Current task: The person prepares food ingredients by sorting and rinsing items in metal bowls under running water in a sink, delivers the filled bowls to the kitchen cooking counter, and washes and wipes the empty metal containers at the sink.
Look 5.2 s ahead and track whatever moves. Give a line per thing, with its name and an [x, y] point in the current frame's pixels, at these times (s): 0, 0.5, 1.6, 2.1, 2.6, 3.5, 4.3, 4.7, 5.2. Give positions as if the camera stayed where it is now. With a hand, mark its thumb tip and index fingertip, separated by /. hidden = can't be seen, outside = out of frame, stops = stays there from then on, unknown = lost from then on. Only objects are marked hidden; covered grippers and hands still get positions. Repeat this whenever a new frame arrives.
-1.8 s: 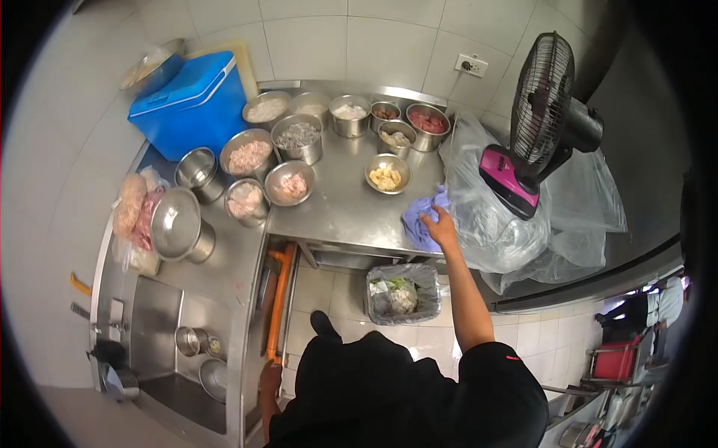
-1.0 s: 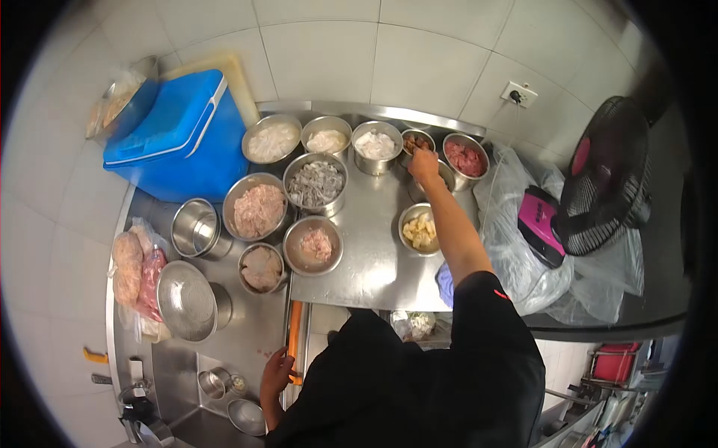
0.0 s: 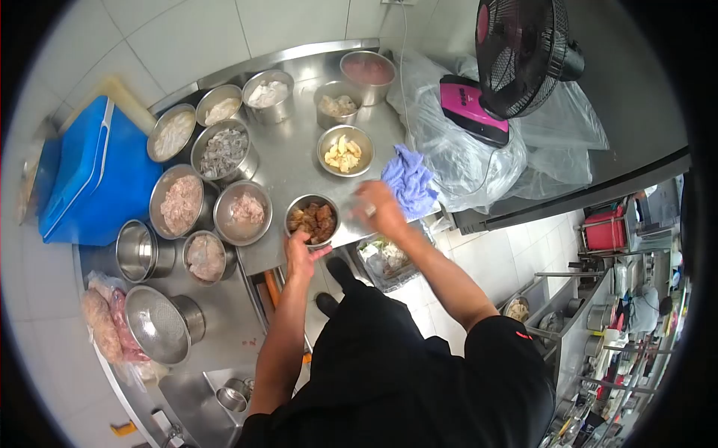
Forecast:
purple cloth: [409, 181] [391, 183] [358, 226] [395, 283] [502, 344] [479, 329] [372, 294] [412, 165] [412, 165]
small steel pot of brown meat: [312, 221] [326, 223] [311, 216] [400, 242] [514, 326] hidden hidden hidden hidden
steel strainer bowl: [156, 325] [156, 325] [156, 325] [156, 325] [156, 325] [156, 325] [156, 325] [157, 327] [215, 405]
left hand: [307, 227]/[308, 214] [305, 213]/[301, 210] [307, 236]/[302, 233] [385, 256]/[385, 231] [499, 342]/[502, 320] [436, 351]/[428, 341] [343, 361]/[348, 350] [177, 357]/[183, 354] [246, 421]/[241, 418]
right hand: [358, 210]/[358, 202] [350, 191]/[349, 187] [330, 238]/[338, 216] [437, 241]/[404, 244] [524, 335]/[521, 333] [499, 319]/[489, 318] [393, 313]/[389, 300] [350, 226]/[359, 192] [229, 298]/[216, 289]

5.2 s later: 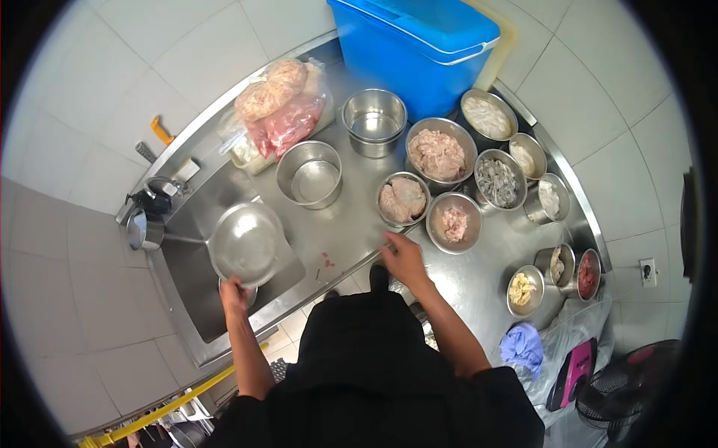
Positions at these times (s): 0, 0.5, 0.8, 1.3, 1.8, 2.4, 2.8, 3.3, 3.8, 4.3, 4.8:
steel strainer bowl: [246, 243] [314, 245] stops
large empty steel pot: [310, 175] [274, 180] [217, 255] [203, 302] [199, 287] [215, 234] [216, 231] [217, 231] [195, 234] [182, 229] [203, 218]
pale blue scrubbing net: [137, 230] [137, 230] [137, 230] [133, 233] [153, 229] [183, 224] [197, 224] [180, 231] hidden hidden hidden
left hand: [238, 275]/[237, 268] [260, 260]/[230, 245] [200, 275]/[202, 276] [179, 318]/[184, 314] [173, 295]/[179, 293] [175, 240]/[188, 239] [188, 244]/[192, 239] [187, 259]/[195, 256] [145, 263]/[156, 254] [141, 273]/[154, 255] [158, 246]/[180, 236]
right hand: [384, 245]/[386, 229] [278, 210]/[282, 196] [191, 215]/[193, 211] [137, 227]/[133, 223] [147, 229]/[148, 223] [174, 236]/[176, 226] [186, 230]/[186, 221] [174, 233]/[168, 227] [165, 238]/[168, 244] [144, 241]/[143, 250] [188, 248]/[185, 240]

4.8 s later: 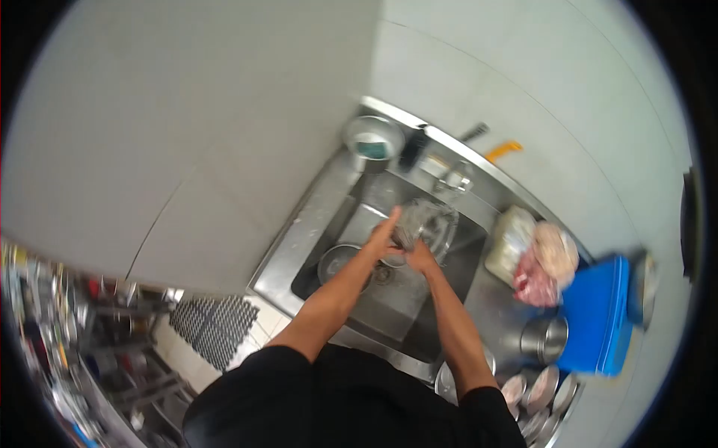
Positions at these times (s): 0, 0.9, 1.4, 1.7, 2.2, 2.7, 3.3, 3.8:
large empty steel pot: [424, 228] [430, 227] [434, 228] [427, 229] [404, 237] [418, 234] [438, 228] [426, 226]
pale blue scrubbing net: hidden [418, 239] [411, 233] [408, 236] [377, 140] stops
left hand: [399, 208]/[407, 221] [417, 224]/[407, 199] [416, 229]/[407, 209] [414, 224]/[402, 211] [392, 234]/[394, 225] [421, 226]/[427, 225] [417, 235]/[419, 233] [431, 208]/[434, 207]
right hand: [406, 244]/[406, 230] [432, 244]/[432, 228] [417, 228]/[419, 222] [408, 237]/[410, 235] [435, 202]/[435, 196] [450, 202]/[446, 200] [456, 244]/[471, 233] [440, 224]/[444, 214]

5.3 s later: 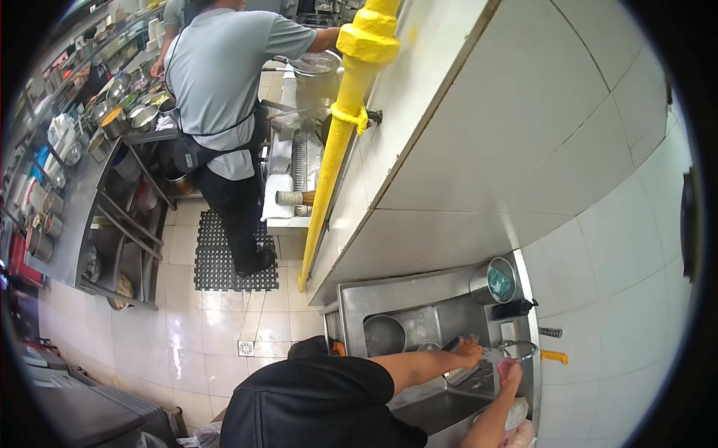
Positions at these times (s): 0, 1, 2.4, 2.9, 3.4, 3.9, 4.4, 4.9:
large empty steel pot: [469, 364] [476, 369] [430, 346] [449, 383] outside outside outside outside
left hand: [476, 354]/[475, 351] [474, 369]/[474, 365] [413, 323]/[412, 325] [419, 364]/[431, 365] outside outside outside outside
right hand: [510, 355]/[507, 353] [507, 355]/[506, 352] outside outside outside unknown

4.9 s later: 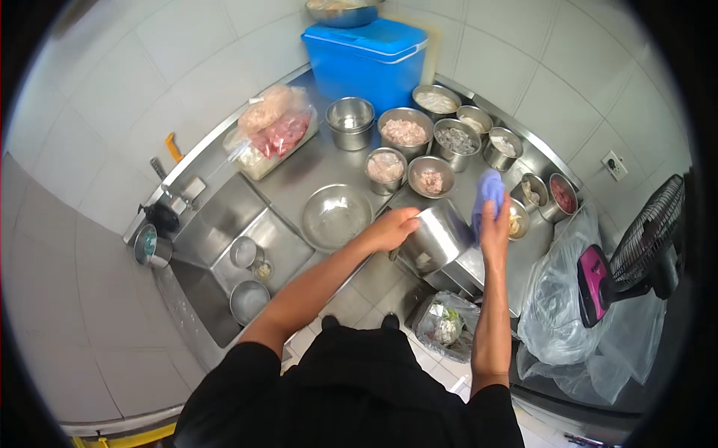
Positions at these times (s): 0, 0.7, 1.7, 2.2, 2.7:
purple cloth: [488, 199] [436, 237] [520, 246] [541, 248] [527, 216]
large empty steel pot: [434, 236] [420, 214] [461, 224] [476, 213] [477, 191]
left hand: [421, 218]/[424, 217] [390, 220]/[396, 216] [437, 239]/[423, 200] [453, 200]/[445, 215] [386, 130]/[380, 137]
right hand: [468, 209]/[482, 190] [403, 265]/[399, 246] [417, 233]/[422, 218] [523, 257]/[528, 243] [430, 163]/[434, 146]

